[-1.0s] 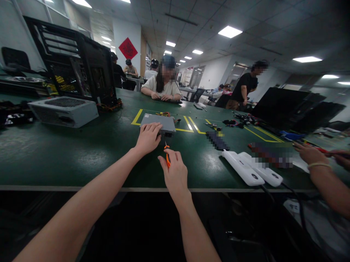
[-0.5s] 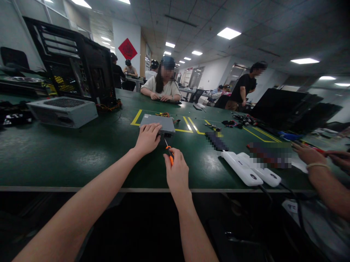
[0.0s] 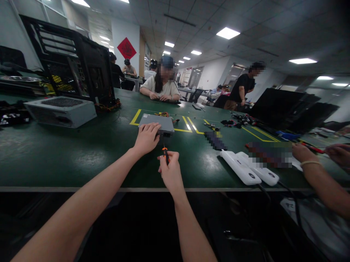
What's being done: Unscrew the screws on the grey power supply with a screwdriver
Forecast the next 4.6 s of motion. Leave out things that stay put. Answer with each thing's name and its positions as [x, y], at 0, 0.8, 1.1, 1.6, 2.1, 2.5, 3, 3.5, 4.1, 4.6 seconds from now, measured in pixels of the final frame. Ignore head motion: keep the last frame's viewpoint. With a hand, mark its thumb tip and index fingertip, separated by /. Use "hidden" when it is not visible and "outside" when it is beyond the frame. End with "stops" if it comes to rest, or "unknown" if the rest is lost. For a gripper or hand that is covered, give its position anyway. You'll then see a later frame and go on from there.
right hand: [162, 156]/[165, 154] [163, 152]/[162, 153] [162, 151]/[156, 150] [163, 151]/[158, 151] [163, 151]/[161, 152] [162, 151]/[159, 152] [163, 152]/[161, 153] [162, 153]/[160, 153] [161, 154]/[161, 153] [161, 160]/[171, 149]

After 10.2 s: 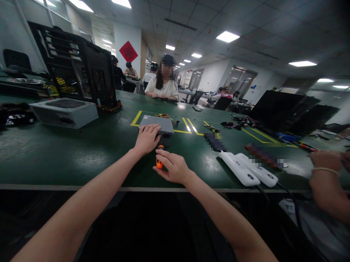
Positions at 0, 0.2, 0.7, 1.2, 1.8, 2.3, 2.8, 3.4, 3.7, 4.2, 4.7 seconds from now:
orange and black screwdriver: [161, 152] [162, 152] [162, 152] [162, 151] [161, 151] [162, 152] [162, 152] [168, 146] stops
right hand: [155, 170]/[154, 160] [156, 170]/[158, 159] [157, 168]/[157, 156] [158, 166]/[157, 156] [157, 166]/[156, 157] [158, 166]/[157, 157] [156, 167]/[157, 158] [167, 155]/[163, 150] [163, 152]/[167, 148] [161, 149]/[164, 146] [166, 152]/[165, 149]

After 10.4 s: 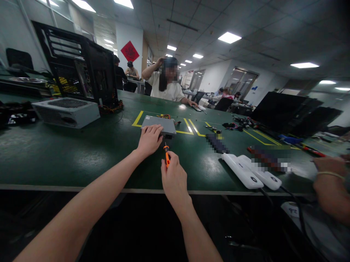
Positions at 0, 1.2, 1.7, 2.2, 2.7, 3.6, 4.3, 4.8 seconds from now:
right hand: [165, 160]/[167, 153] [164, 154]/[160, 154] stops

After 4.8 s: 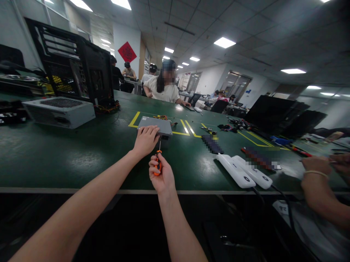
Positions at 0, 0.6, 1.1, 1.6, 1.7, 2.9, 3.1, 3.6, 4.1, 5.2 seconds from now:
right hand: [159, 154]/[158, 155] [160, 155]/[157, 153] [160, 155]/[156, 152] [160, 155]/[156, 152] [160, 155]/[157, 153] [161, 155]/[155, 151] [160, 155]/[158, 155] [161, 155]/[158, 154] [156, 161]/[159, 156] [160, 158]/[158, 152]

